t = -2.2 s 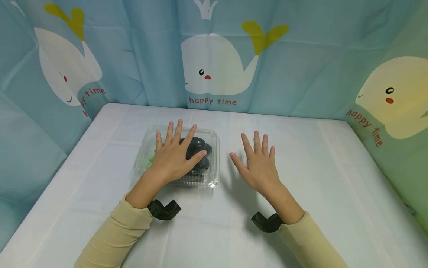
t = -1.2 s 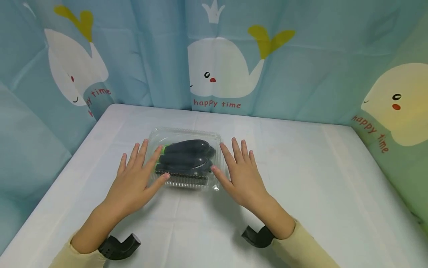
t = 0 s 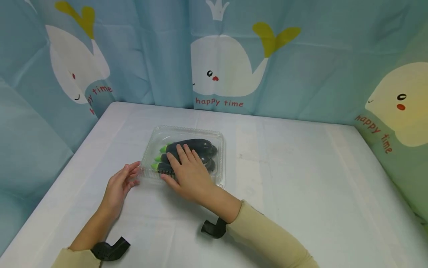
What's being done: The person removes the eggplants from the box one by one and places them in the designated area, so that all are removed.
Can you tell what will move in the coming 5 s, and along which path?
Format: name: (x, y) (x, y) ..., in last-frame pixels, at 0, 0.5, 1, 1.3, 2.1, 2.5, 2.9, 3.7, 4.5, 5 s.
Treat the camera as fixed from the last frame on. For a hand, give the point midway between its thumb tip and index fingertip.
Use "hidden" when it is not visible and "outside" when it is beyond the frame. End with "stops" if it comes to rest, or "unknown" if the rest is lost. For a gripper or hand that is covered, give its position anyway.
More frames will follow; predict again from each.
left hand: (142, 163) (145, 168) (146, 178) stops
right hand: (173, 165) (164, 164) (163, 164) (162, 166) (157, 168) (158, 167) (157, 166) (159, 162) (155, 168) (158, 167)

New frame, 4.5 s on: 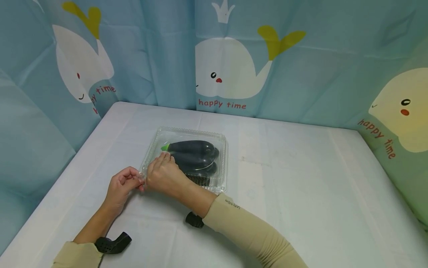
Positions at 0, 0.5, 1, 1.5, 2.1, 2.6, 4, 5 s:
left hand: (149, 180) (149, 178) (150, 178) (151, 177) (161, 182) (183, 187) (212, 190) (210, 188)
right hand: (158, 169) (161, 168) (179, 171) (205, 176) (211, 176) stops

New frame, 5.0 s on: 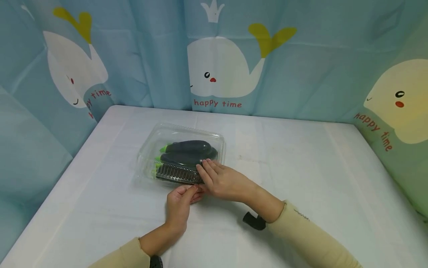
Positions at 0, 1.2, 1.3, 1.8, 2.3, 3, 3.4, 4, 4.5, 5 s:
clear plastic clamshell box: (183, 155) (177, 152) (177, 151) (177, 151) (177, 150) (182, 141) stops
left hand: (207, 188) (200, 185) (192, 185) (165, 182) (147, 176) (145, 171) (145, 173) stops
right hand: (206, 176) (207, 155) (207, 155) (206, 159) (207, 160) (222, 109) (234, 91) (233, 109) (230, 117) (229, 121)

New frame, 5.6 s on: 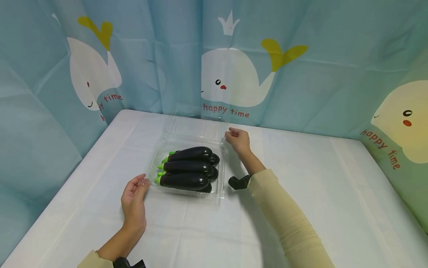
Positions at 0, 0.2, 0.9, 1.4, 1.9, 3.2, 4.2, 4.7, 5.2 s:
dark purple eggplant with green stem: (191, 153) (191, 153) (191, 153) (191, 153) (191, 153) (194, 147) (219, 145) (242, 149) (258, 154)
right hand: (236, 131) (235, 133) (236, 128) (222, 132) (207, 145) (210, 146) (238, 146) (261, 153) (273, 158)

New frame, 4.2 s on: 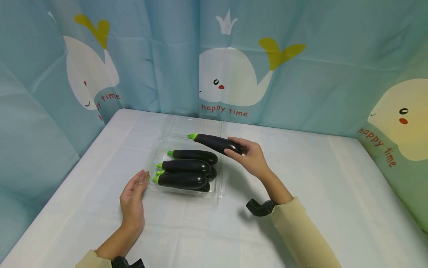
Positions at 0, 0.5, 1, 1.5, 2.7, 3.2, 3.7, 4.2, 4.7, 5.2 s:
dark purple eggplant with green stem: (217, 144) (240, 148) (256, 153) (252, 158) (239, 163) stops
right hand: (236, 145) (260, 152) (272, 157) (266, 161) (248, 173) (250, 173) (251, 171) (250, 156) (237, 159) (219, 158)

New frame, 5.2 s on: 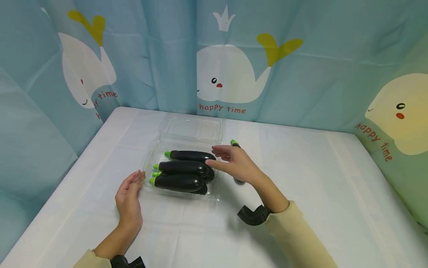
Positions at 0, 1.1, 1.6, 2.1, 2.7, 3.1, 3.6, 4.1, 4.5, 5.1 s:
dark purple eggplant with green stem: (182, 167) (180, 167) (181, 168) (189, 154) (209, 146) (227, 143) (247, 148) (255, 152) (257, 156) (255, 160)
right hand: (218, 156) (191, 163) (190, 164) (202, 153) (223, 145) (241, 142) (260, 145) (268, 150) (270, 153) (267, 157)

